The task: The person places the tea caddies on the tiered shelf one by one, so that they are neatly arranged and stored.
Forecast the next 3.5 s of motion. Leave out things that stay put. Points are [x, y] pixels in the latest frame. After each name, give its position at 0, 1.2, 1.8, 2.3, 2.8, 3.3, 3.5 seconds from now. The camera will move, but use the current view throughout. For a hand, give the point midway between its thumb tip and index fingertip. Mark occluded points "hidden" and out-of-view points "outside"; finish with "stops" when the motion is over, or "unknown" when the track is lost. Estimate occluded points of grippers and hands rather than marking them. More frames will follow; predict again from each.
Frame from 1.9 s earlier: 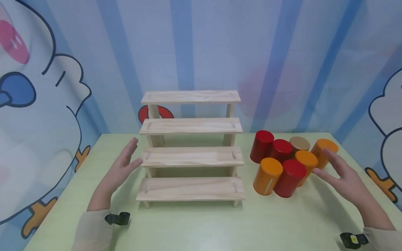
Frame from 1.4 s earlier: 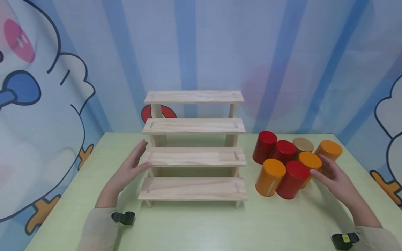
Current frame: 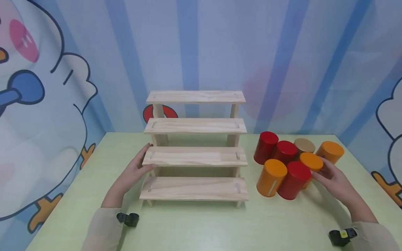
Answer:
orange cylindrical tea caddy: [309, 168] [330, 146] [312, 127] [282, 114] [243, 107] [212, 99] [204, 100]
right hand: [302, 161] [326, 136] [310, 116] [280, 104] [243, 96] [213, 90] [205, 90]

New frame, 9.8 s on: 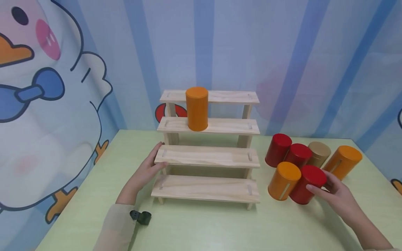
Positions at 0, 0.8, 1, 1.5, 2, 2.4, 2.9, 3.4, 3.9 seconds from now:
red cylindrical tea caddy: [308, 185] [317, 178] [322, 172] [328, 152] [307, 131] [287, 119] [271, 108] [254, 103] [239, 102]
right hand: [303, 173] [313, 166] [319, 160] [326, 140] [306, 120] [287, 110] [271, 98] [256, 93] [239, 92]

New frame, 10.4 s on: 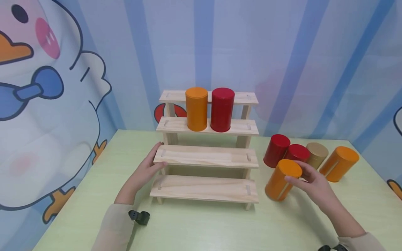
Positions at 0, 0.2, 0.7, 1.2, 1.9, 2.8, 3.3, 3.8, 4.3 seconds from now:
orange cylindrical tea caddy: [283, 180] [287, 175] [288, 160] [258, 147] [211, 135] [185, 135] [182, 139] [180, 141] [179, 141]
right hand: [282, 164] [285, 160] [286, 146] [258, 131] [211, 123] [185, 122] [182, 125] [179, 127] [179, 127]

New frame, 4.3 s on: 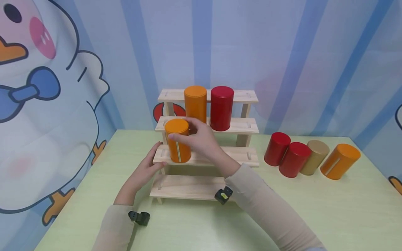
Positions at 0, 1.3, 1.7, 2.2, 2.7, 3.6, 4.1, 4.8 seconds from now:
right hand: [178, 127] [214, 123] [250, 119] [295, 117] [315, 127] [314, 140] [312, 144] [311, 146]

